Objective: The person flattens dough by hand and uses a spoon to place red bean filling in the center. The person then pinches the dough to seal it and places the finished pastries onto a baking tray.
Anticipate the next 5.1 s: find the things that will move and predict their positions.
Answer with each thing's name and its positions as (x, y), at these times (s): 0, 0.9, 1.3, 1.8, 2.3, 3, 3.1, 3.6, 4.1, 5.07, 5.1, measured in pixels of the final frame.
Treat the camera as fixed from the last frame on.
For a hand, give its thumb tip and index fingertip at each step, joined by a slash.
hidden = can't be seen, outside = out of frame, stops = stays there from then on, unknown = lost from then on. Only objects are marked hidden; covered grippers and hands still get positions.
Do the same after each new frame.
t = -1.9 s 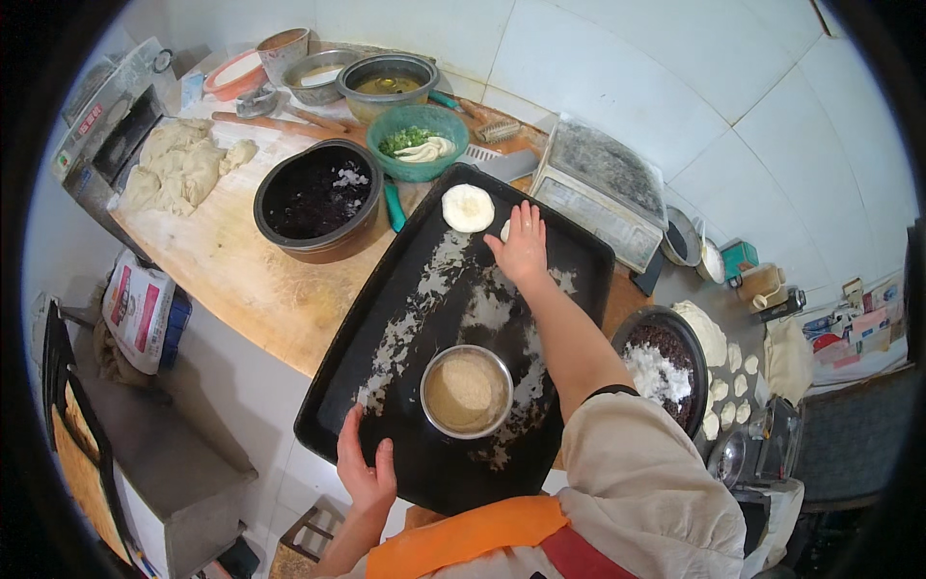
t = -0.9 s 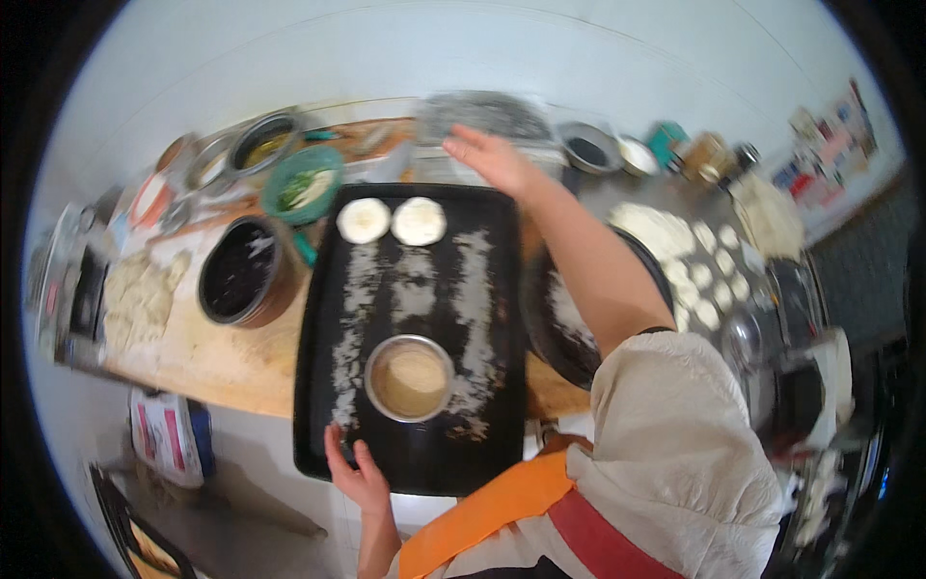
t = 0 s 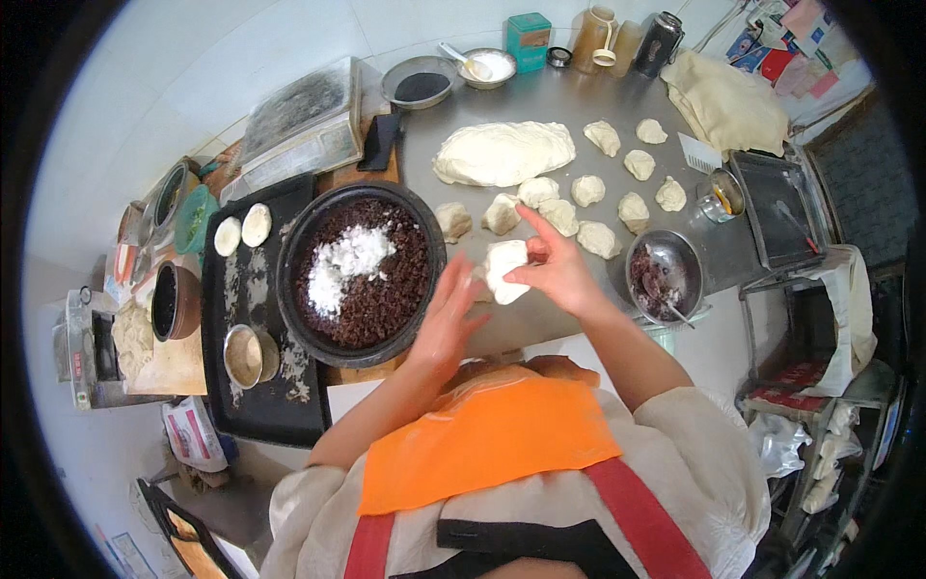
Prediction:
white dough piece for a bean pastry: (506, 271) (577, 240) (616, 208) (668, 233) (637, 180) (631, 249) (627, 251) (628, 253) (622, 246) (617, 253) (617, 254)
metal spoon: (670, 305) (670, 305) (670, 305) (670, 305) (670, 305) (693, 286) (698, 277) (684, 284) (693, 279) (663, 289) (663, 287)
left hand: (457, 274)/(465, 264) (565, 190)/(570, 213) (576, 188)/(596, 195) (648, 204)/(637, 230) (647, 185)/(637, 170) (632, 231)/(632, 233) (628, 231)/(630, 235) (630, 238)/(631, 240) (621, 233)/(623, 231) (613, 237)/(616, 236) (614, 236)/(616, 236)
right hand: (508, 276)/(505, 239) (593, 188)/(584, 203) (646, 214)/(631, 212) (691, 181)/(676, 199) (700, 292)/(707, 270) (695, 289)/(692, 287) (696, 287)/(694, 285) (679, 283)/(677, 290) (690, 279)/(691, 271) (662, 291)/(658, 287) (663, 290)/(658, 287)

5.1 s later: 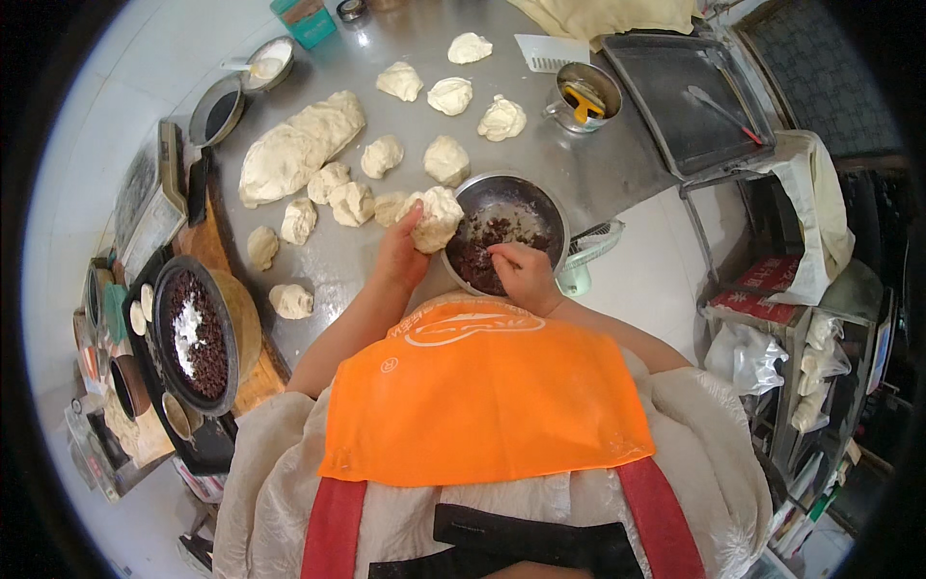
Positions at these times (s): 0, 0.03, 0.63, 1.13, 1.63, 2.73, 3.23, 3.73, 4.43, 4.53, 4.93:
white dough piece for a bean pastry: (433, 219) (433, 219) (469, 224) (483, 226) (464, 223) (401, 213) (394, 221) (398, 223) (455, 229) (456, 232) (436, 222)
metal spoon: (489, 253) (490, 251) (512, 211) (519, 220) (523, 219) (465, 224) (489, 211) (465, 239) (489, 216) (490, 218) (513, 204)
left hand: (418, 203)/(432, 195) (418, 203)/(432, 195) (441, 191)/(472, 196) (450, 188)/(492, 195) (440, 193)/(468, 190) (363, 196)/(398, 179) (355, 205)/(386, 189) (360, 208)/(391, 191) (422, 205)/(451, 192) (427, 209)/(457, 197) (406, 206)/(430, 190)
right hand: (497, 253)/(494, 246) (497, 251)/(495, 245) (528, 229)/(527, 212) (537, 215)/(525, 214) (546, 216)/(534, 212) (468, 224)/(466, 220) (497, 209)/(494, 207) (476, 234)/(472, 239) (508, 209)/(497, 206) (508, 211)/(498, 209) (535, 200)/(524, 194)

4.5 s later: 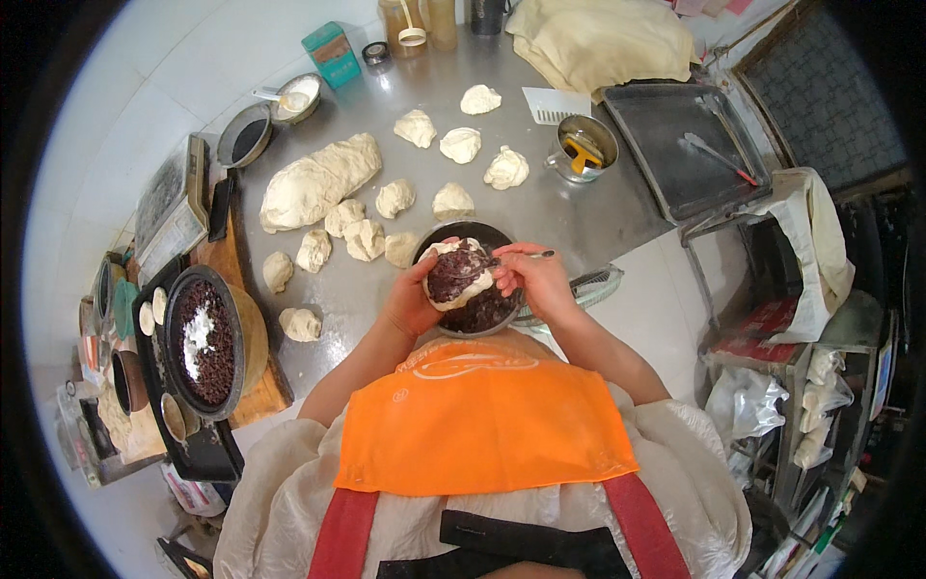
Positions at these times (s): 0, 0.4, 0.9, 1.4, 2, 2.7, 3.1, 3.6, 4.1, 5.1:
white dough piece for a bean pastry: (457, 272) (440, 262) (443, 273) (455, 281) (459, 254) (461, 265) (448, 242) (468, 271) (439, 241) (208, 403)
metal spoon: (489, 261) (511, 248) (500, 273) (489, 295) stops
left hand: (432, 249)/(460, 240) (413, 245)/(436, 232) (431, 243)/(456, 240) (443, 224)/(474, 247) (437, 223)/(463, 238) (483, 224)/(459, 219) (401, 218)/(449, 205) (452, 228)/(478, 240) (418, 218)/(439, 210) (197, 373)/(217, 356)
right hand: (506, 255)/(497, 253) (531, 245)/(521, 239) (462, 282)/(447, 251) (469, 279)/(461, 251) (469, 278)/(456, 258) (468, 248)/(471, 238) (478, 228)/(478, 223) (473, 259)/(472, 241) (450, 246)/(447, 236) (224, 404)/(189, 391)

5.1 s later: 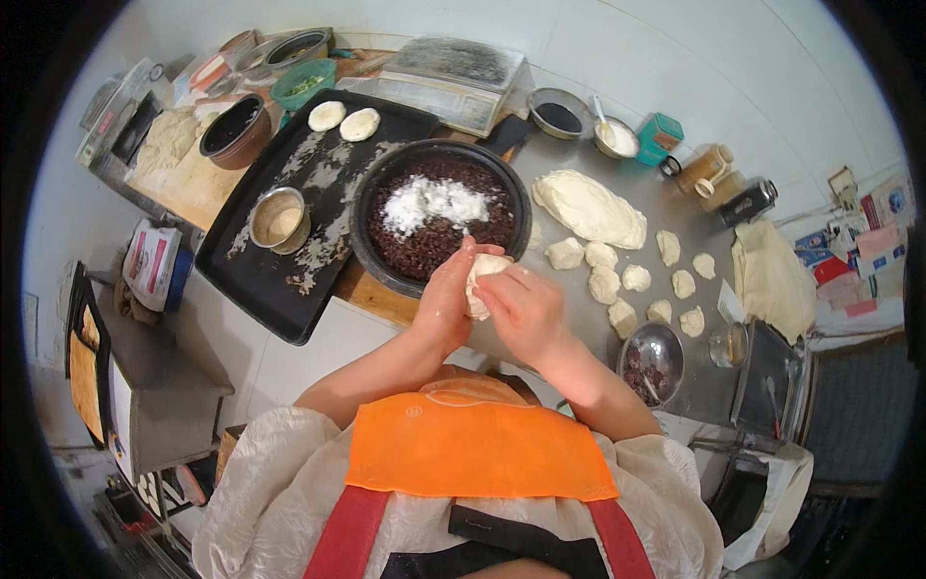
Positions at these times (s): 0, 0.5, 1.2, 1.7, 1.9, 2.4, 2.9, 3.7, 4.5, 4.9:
white dough piece for a bean pastry: (486, 284) (360, 246) (273, 218) (274, 205) (273, 198) (407, 138) stops
left hand: (462, 239)/(496, 252) (325, 222)/(373, 214) (208, 252)/(232, 251) (238, 222)/(276, 226) (258, 188)/(295, 192) (230, 256)/(225, 240) (240, 267)/(235, 251) (242, 271)/(238, 258) stops
right hand: (475, 296)/(486, 254) (380, 263)/(369, 229) (287, 228)/(277, 202) (279, 198)/(294, 176) (270, 217)/(289, 164) (403, 132)/(431, 117) (390, 149)/(420, 129) (343, 140)/(368, 112) (340, 146)/(363, 118) (310, 138)/(327, 111)

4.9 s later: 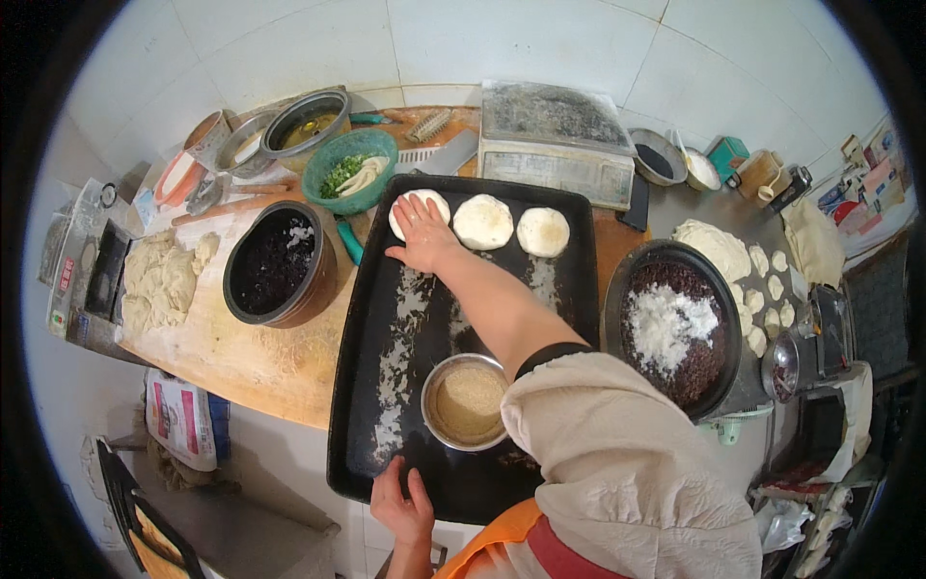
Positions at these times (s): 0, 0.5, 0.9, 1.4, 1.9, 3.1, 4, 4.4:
left hand: (412, 471)/(399, 460) (409, 470)/(397, 459) (409, 467)/(397, 457) (406, 467)/(395, 456) (438, 485)/(427, 465) (815, 299)/(800, 295) (804, 301)/(813, 300) (798, 290)/(797, 291)
right hand: (390, 250)/(399, 205) (489, 238)/(527, 210) (503, 228)/(547, 205) (506, 184)/(537, 174) (799, 322)/(797, 324) (825, 312)/(821, 314) (805, 333)/(813, 304) (787, 330)/(794, 297)

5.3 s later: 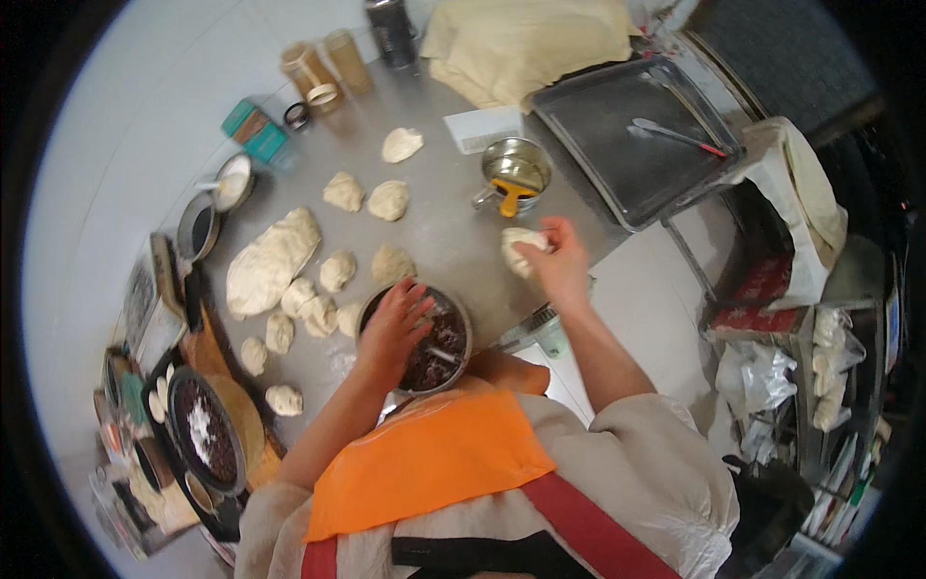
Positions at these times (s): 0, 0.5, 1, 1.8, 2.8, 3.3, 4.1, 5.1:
metal spoon: (441, 355) hidden hidden hidden (442, 355) (403, 319) (431, 345) (435, 314)
small white dough lump: (524, 249) (345, 325) (280, 369) (297, 367) (326, 347) (356, 334) (360, 346) (369, 351)
left hand: (399, 292)/(412, 283) (322, 292)/(340, 292) (244, 343)/(279, 355) (267, 328)/(302, 344) (309, 327)/(320, 314) (342, 313)/(360, 305) (347, 332)/(365, 322) (374, 337)/(382, 317)
right hand: (519, 246)/(539, 225) (338, 268)/(354, 277) (270, 343)/(290, 326) (304, 310)/(315, 319) (451, 342)/(458, 328) (410, 319)/(413, 312) (448, 342)/(439, 339) (450, 315)/(441, 309)

